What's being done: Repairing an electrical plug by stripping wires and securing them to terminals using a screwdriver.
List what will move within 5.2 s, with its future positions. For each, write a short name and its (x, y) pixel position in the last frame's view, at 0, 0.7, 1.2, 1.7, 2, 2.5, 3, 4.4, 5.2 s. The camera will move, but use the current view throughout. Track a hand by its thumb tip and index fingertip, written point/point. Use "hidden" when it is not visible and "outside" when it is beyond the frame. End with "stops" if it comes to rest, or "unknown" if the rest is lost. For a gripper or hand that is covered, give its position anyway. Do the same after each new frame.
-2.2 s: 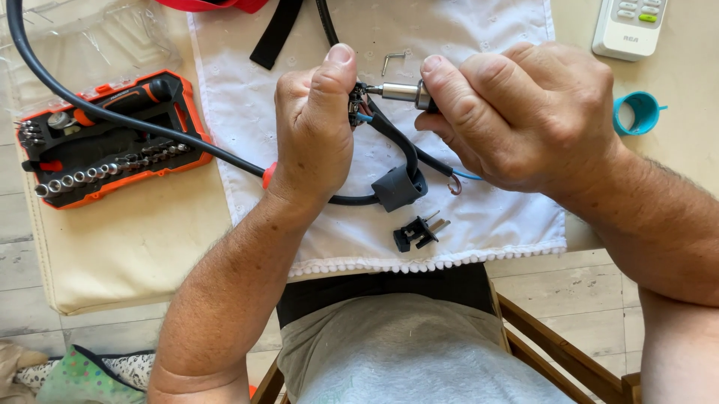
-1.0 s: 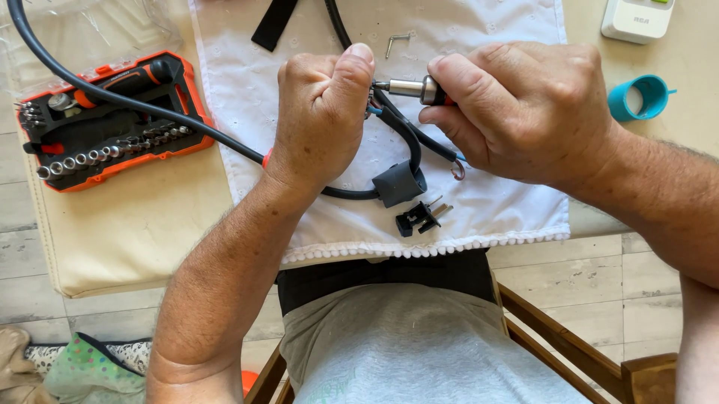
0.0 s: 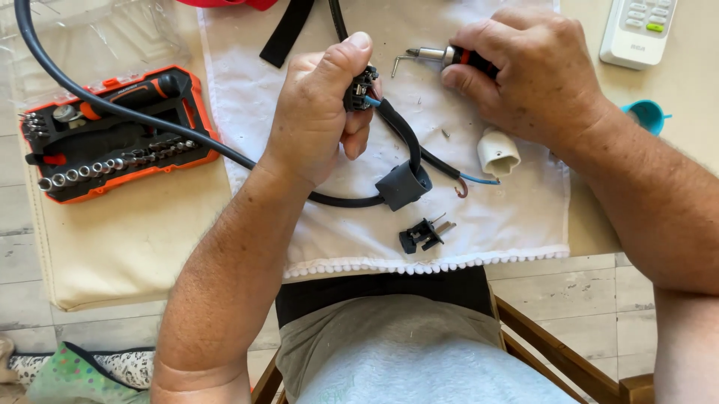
black and orange screwdriver: (466, 58) (531, 61) stops
round three-pin plug insert with wires: (361, 89) (339, 70) (359, 55) (360, 55) (370, 54) (380, 60) (380, 48) outside outside
dark grey plug housing: (403, 186) (403, 186) (403, 186) (403, 186) (403, 186) (403, 186) (403, 186) (405, 93) outside
black power cable: (152, 121) (113, 116) (123, 108) (121, 107) (119, 105) (126, 107) (128, 110) (81, 99) (95, 103)
left hand: (362, 35)/(375, 99) (335, 17)/(352, 50) (351, 35)/(380, 41) (352, 51)/(376, 34) (355, 62)/(384, 28) (367, 77)/(392, 36) (379, 75)/(385, 30) outside (403, 113)/(378, 134)
right hand: (441, 70)/(462, 40) (376, 108)/(410, 124) (393, 101)/(421, 113) (393, 104)/(418, 113) (394, 106)/(397, 98) (400, 96)/(400, 74) (396, 92)/(398, 65) (395, 146)/(377, 83) (457, 47)/outside

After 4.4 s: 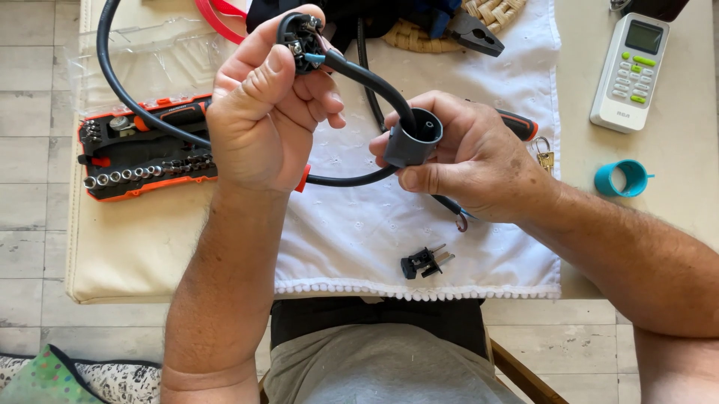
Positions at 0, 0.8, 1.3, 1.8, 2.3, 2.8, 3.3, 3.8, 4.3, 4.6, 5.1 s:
round three-pin plug insert with wires: (301, 40) outside (453, 20) (387, 99) (379, 145) (379, 140) (385, 139) (382, 136) (371, 133) (365, 137) (363, 135)
dark grey plug housing: (413, 138) (473, 61) (472, 70) (426, 120) (418, 151) (418, 148) (418, 128) (425, 129) (418, 132) (407, 141) (402, 144)
black power cable: (152, 119) (156, 122) (156, 121) (133, 118) (100, 117) (104, 116) (104, 118) (112, 124) (105, 125) (101, 121) (110, 116)
left hand: (284, 51)/(313, 15) (410, 153)/(387, 169) (408, 164)/(385, 175) (363, 127)/(363, 31) (394, 188)/(382, 111) (390, 186)/(383, 105) (412, 158)/(387, 96) (405, 161)/(339, 85) (399, 154)/(374, 97) (375, 159)/(383, 106) (365, 161)/(379, 108)
right hand: (402, 180)/(391, 127) (458, 106)/(448, 62) (480, 104)/(454, 49) (422, 158)/(418, 84) (431, 183)/(399, 121) (430, 180)/(402, 118) (423, 162)/(393, 103) (427, 160)/(401, 107) (419, 165)/(403, 108) (412, 172)/(382, 108) (415, 169)/(383, 129)

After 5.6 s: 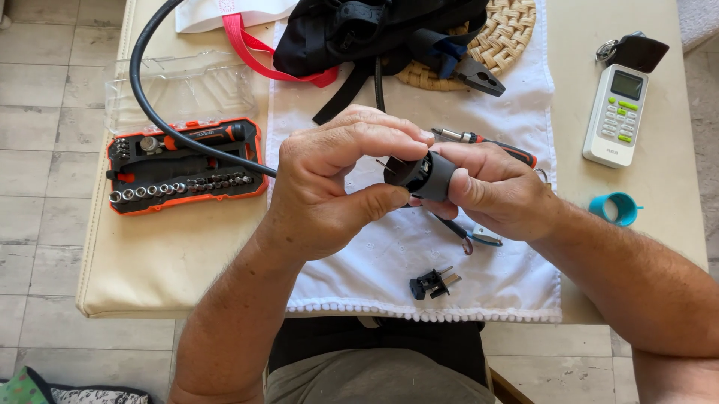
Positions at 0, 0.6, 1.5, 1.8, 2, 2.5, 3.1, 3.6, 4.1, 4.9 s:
round three-pin plug insert with wires: (404, 169) (407, 173) (414, 162) (437, 175) (490, 202) (499, 216) (498, 226) (493, 224) (497, 232) (503, 229)
dark grey plug housing: (435, 177) (437, 174) (441, 175) (421, 199) (463, 213) (475, 213) (472, 215) (458, 220) (458, 221) (465, 219)
black power cable: (178, 137) (184, 139) (168, 149) (157, 143) (178, 141) (241, 141) (274, 142) (259, 145) (292, 141) (319, 144)
left hand: (420, 187)/(422, 150) (424, 191)/(424, 160) (440, 198)/(438, 136) (459, 206)/(441, 153) (492, 229)/(487, 170) (499, 226)/(480, 189) (493, 235)/(479, 200) (478, 246)/(476, 200) (476, 256)/(482, 213) (477, 247)/(486, 210)
right hand: (459, 180)/(411, 193) (460, 171)/(415, 186) (461, 163)/(427, 186) (495, 198)/(479, 136) (495, 238)/(469, 171) (486, 234)/(499, 189) (493, 237)/(499, 200) (508, 234)/(492, 204) (505, 242)/(494, 206) (508, 247)/(498, 201)

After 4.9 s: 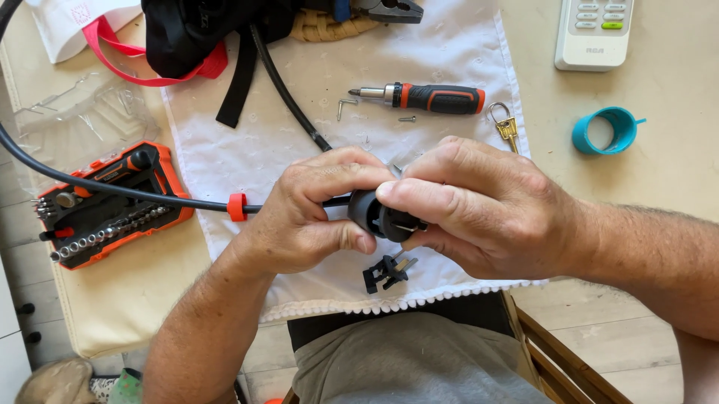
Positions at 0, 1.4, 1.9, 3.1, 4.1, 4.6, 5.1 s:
round three-pin plug insert with wires: (399, 222) (387, 203) (387, 204) (384, 193) (388, 178) (387, 179) (390, 193)
dark grey plug housing: (366, 211) (353, 206) (357, 207) (353, 198) (368, 185) (364, 187) (367, 199)
black power cable: (117, 191) (65, 197) (74, 197) (87, 199) (93, 195) stops
left hand: (376, 248)/(400, 189) (383, 239)/(372, 170) (388, 235)/(374, 175) (384, 221)/(357, 177) (376, 204)/(371, 164) (372, 216)/(368, 162) (378, 234)/(368, 165)
right hand: (410, 243)/(387, 188) (397, 212)/(383, 178) (396, 211)/(379, 175) (386, 212)/(376, 163) (393, 201)/(376, 154) (389, 206)/(377, 151) (389, 218)/(379, 164)

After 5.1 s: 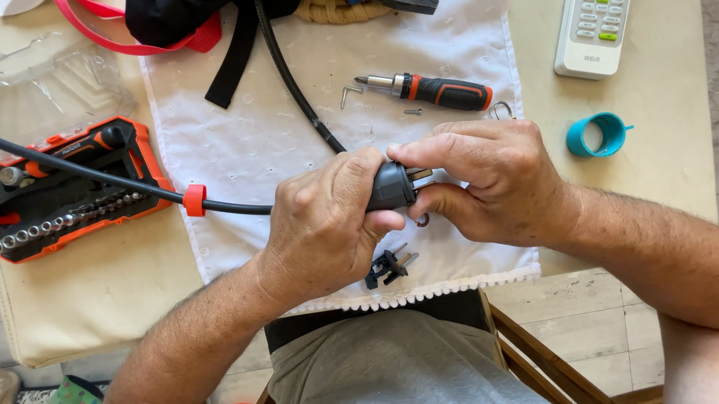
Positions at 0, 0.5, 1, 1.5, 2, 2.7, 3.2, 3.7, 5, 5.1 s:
round three-pin plug insert with wires: (407, 183) (410, 190) (417, 209) (390, 193) (381, 185) (367, 173) (372, 186) (378, 202) (387, 226) (387, 222)
dark grey plug housing: (385, 187) (391, 195) (401, 215) (370, 198) (367, 189) (344, 184) (349, 193) (353, 201) (352, 221) (353, 219)
black power cable: (79, 168) (77, 169) (90, 171) (67, 175) (73, 176) (68, 179) (74, 175) (65, 172) (82, 158) (76, 159)
left hand: (401, 223)/(383, 153) (408, 227)/(384, 162) (424, 253)/(392, 174) (396, 174)/(351, 189) (382, 179)/(346, 186) (374, 212)/(357, 197) (381, 232)/(397, 198) (367, 230)/(419, 191) (383, 234)/(367, 229) (408, 236)/(378, 228)
right hand: (405, 208)/(396, 152) (406, 218)/(398, 164) (418, 241)/(406, 183) (408, 211)/(388, 160) (395, 195)/(383, 160) (392, 181)/(366, 145) (382, 197)/(358, 157) (385, 235)/(352, 171) (402, 247)/(377, 191) (400, 246)/(376, 188)

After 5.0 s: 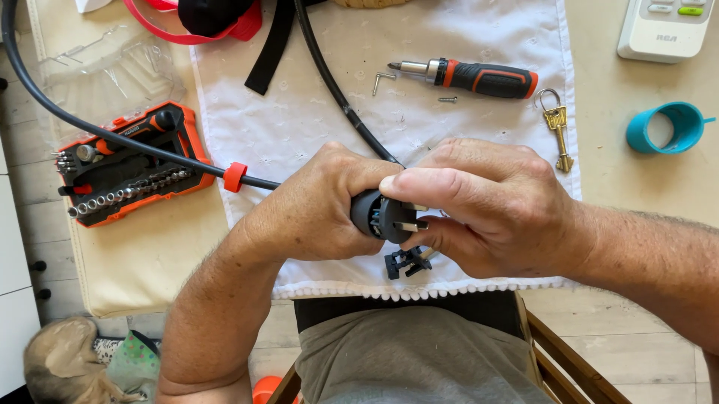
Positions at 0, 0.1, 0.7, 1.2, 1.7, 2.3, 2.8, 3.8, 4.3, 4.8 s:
round three-pin plug insert with wires: (398, 219) (398, 215) (398, 206) (396, 199) (398, 197) (397, 201) (393, 210) (405, 189) (340, 209) (346, 221)
dark grey plug housing: (367, 212) (368, 210) (373, 203) (375, 198) (379, 196) (383, 198) (385, 207) (379, 192) (320, 195) (322, 211)
black power cable: (121, 140) (116, 141) (111, 145) (117, 146) (121, 148) (122, 152) (119, 154) (104, 147) (53, 153) (42, 148)
left hand: (399, 227)/(381, 220) (424, 231)/(392, 220) (398, 225)/(389, 215) (393, 219)/(396, 211) (396, 213)/(392, 204) (406, 205)/(383, 201) (429, 211)/(388, 202) (421, 202)/(416, 169) (324, 205)/(362, 205) (332, 221)/(372, 200)
right hand: (411, 240)/(390, 183) (409, 239)/(389, 179) (407, 222)/(393, 172) (414, 215)/(394, 165) (411, 217)/(392, 165) (403, 214)/(389, 170) (402, 209)/(387, 178) (408, 217)/(418, 144) (422, 195)/(427, 145) (426, 175)/(436, 138)

